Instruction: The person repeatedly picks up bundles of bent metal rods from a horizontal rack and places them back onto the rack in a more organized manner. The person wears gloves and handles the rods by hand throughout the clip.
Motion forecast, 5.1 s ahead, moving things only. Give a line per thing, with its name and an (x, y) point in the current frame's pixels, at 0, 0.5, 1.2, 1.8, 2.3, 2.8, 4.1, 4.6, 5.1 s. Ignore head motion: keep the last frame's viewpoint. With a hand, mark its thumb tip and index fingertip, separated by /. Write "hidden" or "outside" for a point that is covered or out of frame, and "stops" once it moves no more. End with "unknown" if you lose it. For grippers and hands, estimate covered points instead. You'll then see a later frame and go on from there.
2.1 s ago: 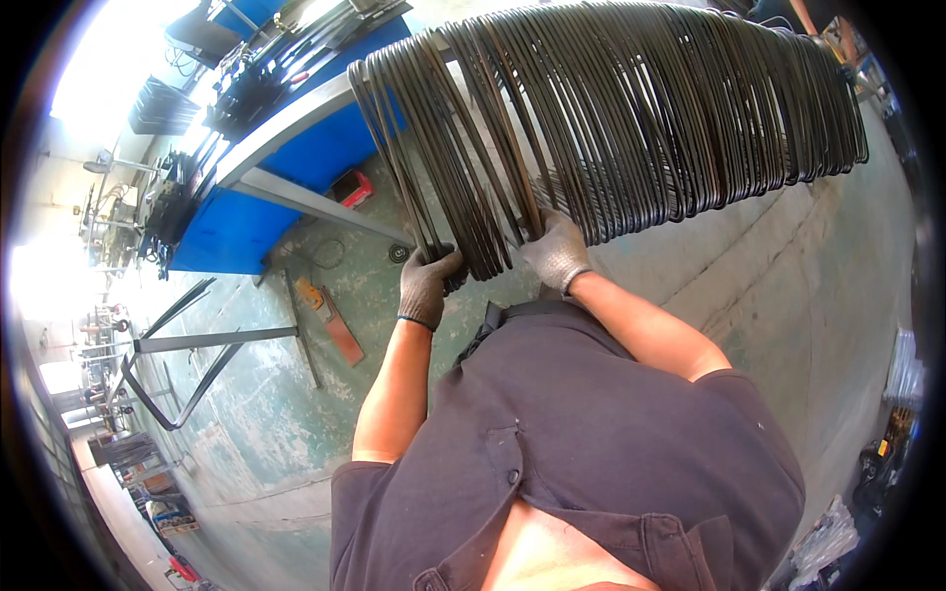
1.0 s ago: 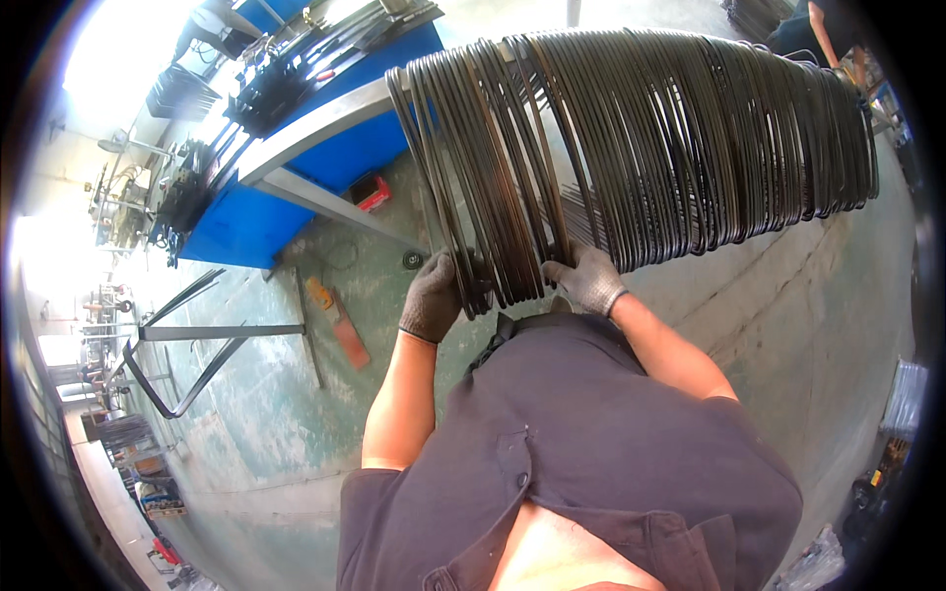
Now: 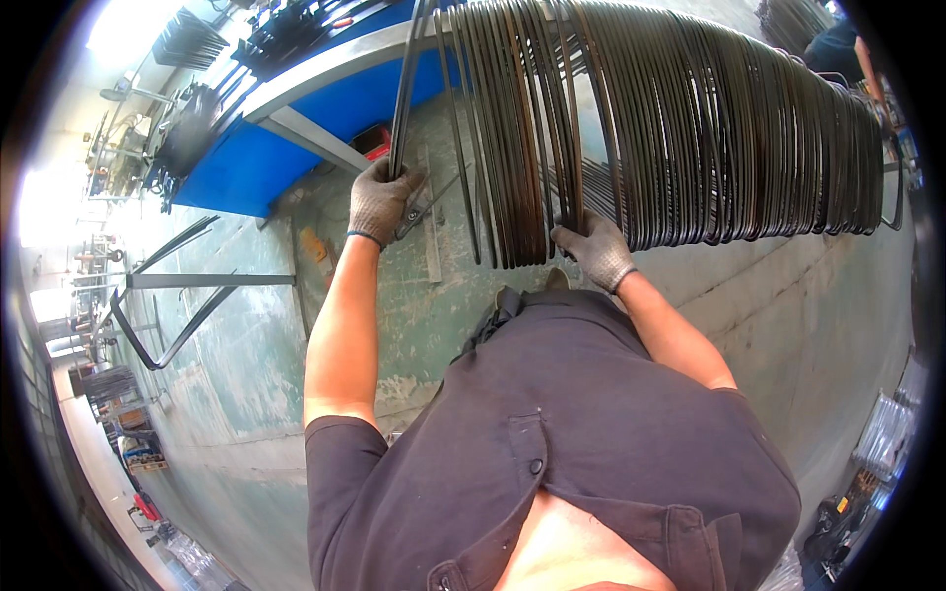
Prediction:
thick bundle of bent metal rods: (514, 133) (521, 135) (515, 130) (512, 134) (520, 137) (541, 130) stops
few bent metal rods: (404, 96) (429, 131) (442, 132) (447, 124) hidden hidden hidden hidden hidden
left hand: (423, 176)/(413, 180) (462, 195)/(459, 195) (495, 217)/(496, 220) (511, 223)/(513, 224) (491, 234)/(493, 232) (443, 277)/(442, 282) (853, 266)/(850, 260) (875, 239)/(872, 235) (884, 207)/(882, 204)
right hand: (556, 232)/(565, 220) (570, 236)/(577, 220) (575, 244)/(576, 221) (576, 239)/(578, 221) (588, 276)/(604, 251) (642, 322)/(647, 308) (864, 294)/(861, 291) (873, 166)/(864, 158) (882, 166)/(877, 163)

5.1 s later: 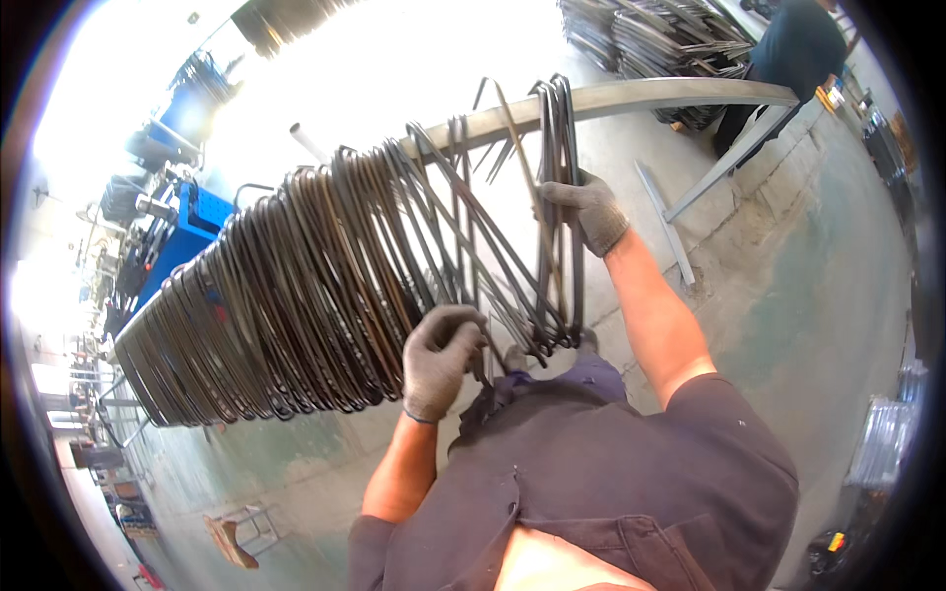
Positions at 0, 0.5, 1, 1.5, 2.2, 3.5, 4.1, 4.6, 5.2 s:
bundle of bent metal rods: (562, 207) (654, 163) (731, 174) (758, 175) (758, 175) (758, 175) (758, 175) (758, 175) (742, 165)
small bundle of bent metal rods: hidden hidden hidden hidden (501, 203) (470, 206) (580, 211) (606, 199) (599, 201)
left hand: (474, 324)/(478, 315) (525, 282)/(518, 266) (495, 293)/(486, 281) (519, 268)/(515, 251) (529, 313)/(545, 293) (480, 283)/(480, 258) (459, 310)/(461, 287) (589, 192)/(585, 197) (612, 197)/(606, 194)
right hand: (543, 190)/(538, 188) (589, 166)/(580, 173) (660, 195)/(658, 192) (675, 166)/(681, 163) (645, 186)/(639, 187) (456, 218)/(446, 215) (559, 166)/(550, 173) (630, 185)/(614, 195) (676, 155)/(675, 155)

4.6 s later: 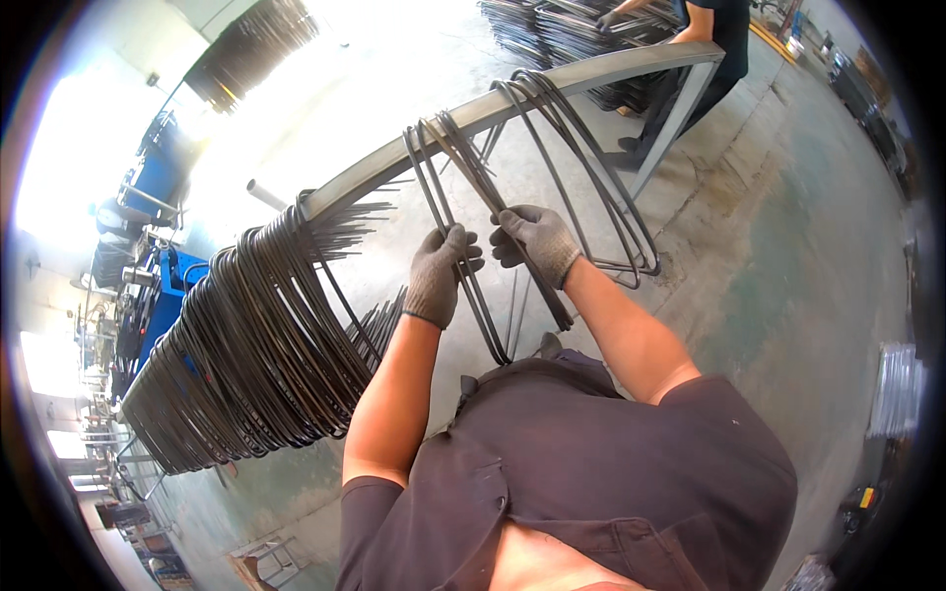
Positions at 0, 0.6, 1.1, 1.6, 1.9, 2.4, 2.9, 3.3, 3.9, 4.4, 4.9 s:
bundle of bent metal rods: (591, 170) (580, 172) (566, 181) (567, 177) (565, 178) (554, 182) (555, 181) (522, 193) (496, 197) (499, 196) (513, 188)
left hand: (457, 228)/(464, 229) (491, 223)/(490, 219) (499, 225)/(502, 222) (513, 233)/(511, 220) (514, 239)/(513, 221) (514, 238)/(515, 222) (513, 236)/(515, 218) (518, 234)/(524, 219) (512, 237)/(514, 231) (502, 225)/(506, 214) (520, 245)/(519, 245)
right hand: (500, 209)/(493, 221) (561, 160)/(565, 158) (568, 243)/(569, 238) (585, 266)/(583, 256) (580, 274)/(565, 258) (593, 294)/(593, 287) (573, 281)/(574, 267) (547, 270)/(544, 270) (529, 287)/(530, 279) (519, 279)/(515, 279) (563, 262)/(564, 250)

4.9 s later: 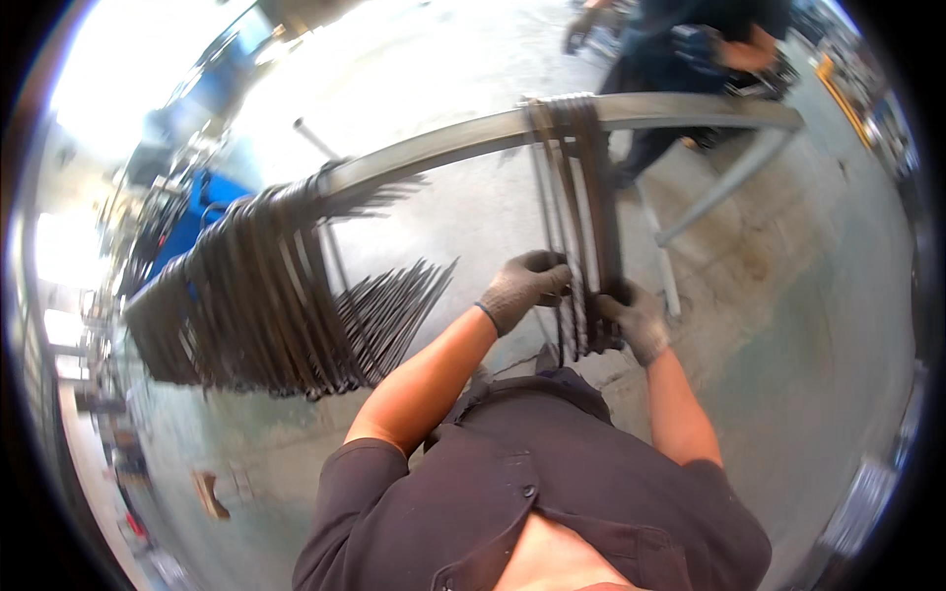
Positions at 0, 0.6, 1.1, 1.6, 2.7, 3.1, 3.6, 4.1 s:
bundle of bent metal rods: (579, 222) (459, 300) stops
bundle of bent metal rods: hidden (352, 266) (374, 277) (372, 275) (495, 241) (453, 240) (372, 278) (400, 274)
left hand: (564, 269)/(562, 265) (350, 322)/(346, 310) (335, 345)/(331, 333) (352, 323)/(344, 310) (349, 305)/(333, 293) (353, 330)/(344, 319) (335, 329)/(329, 318) (414, 263)/(418, 252)
right hand: (602, 298)/(606, 284) (368, 284)/(382, 259) (363, 267)/(367, 262) (353, 290)/(359, 280) (487, 247)/(511, 232) (319, 255)/(336, 241) (350, 240)/(362, 235) (392, 227)/(409, 208)

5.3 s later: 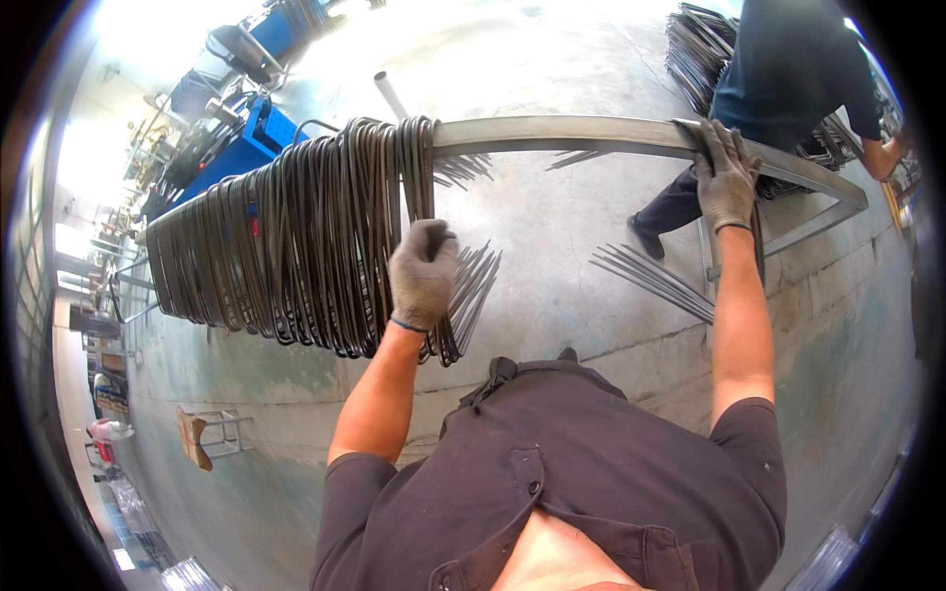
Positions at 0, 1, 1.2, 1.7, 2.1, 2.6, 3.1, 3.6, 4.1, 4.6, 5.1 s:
bundle of bent metal rods: (743, 214) (768, 250) stops
bundle of bent metal rods: (418, 207) (465, 239) (509, 235) (520, 238) (578, 232) (592, 241) (621, 267) (606, 233) (626, 242) (626, 238) (636, 251)
left hand: (453, 239)/(448, 228) (392, 268)/(387, 259) (406, 274)/(401, 263) (495, 296)/(507, 285) (436, 303)/(447, 293) (493, 309)/(514, 298) (532, 253)/(531, 230) (550, 274)/(547, 251) (558, 253)/(556, 223) (619, 308)/(627, 304) (612, 277)/(608, 281)
right hand: (699, 153)/(703, 122) (448, 215)/(450, 210) (496, 213)/(498, 202) (504, 239)/(505, 229) (561, 223)/(566, 204) (566, 276)/(570, 273) (615, 267)/(614, 251) (595, 258)/(595, 252) (612, 284)/(607, 268) (621, 334)/(624, 324) (640, 347)/(646, 338)

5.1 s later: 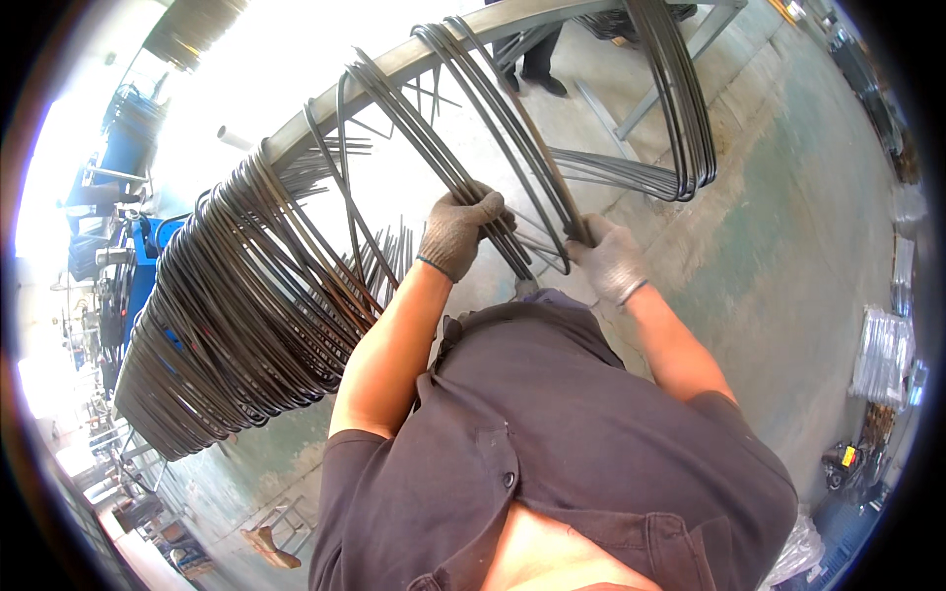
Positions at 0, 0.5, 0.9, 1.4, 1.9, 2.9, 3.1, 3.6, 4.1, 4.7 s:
bundle of bent metal rods: (503, 155) (482, 150) (486, 140) (527, 128) (544, 102) (492, 161) stops
small bundle of bent metal rods: hidden hidden (450, 175) (434, 179) (435, 181) (355, 191) (367, 192) (380, 189) (405, 192) (419, 199)
left hand: (496, 193)/(496, 199) (509, 213)/(502, 217) (505, 215)/(496, 226) (478, 225)/(471, 233) (392, 240)/(379, 236) (368, 280)/(352, 263) (364, 295)/(355, 279) (372, 286)/(350, 269) (330, 316)/(324, 294) (414, 266)/(399, 274)
right hand: (569, 244)/(571, 232) (524, 255)/(522, 244) (520, 247)/(521, 241) (539, 202)/(545, 194) (580, 149)/(599, 122) (336, 211)/(338, 201) (349, 179)/(351, 176) (363, 174)/(361, 167) (387, 178)/(390, 189) (405, 233)/(407, 225)

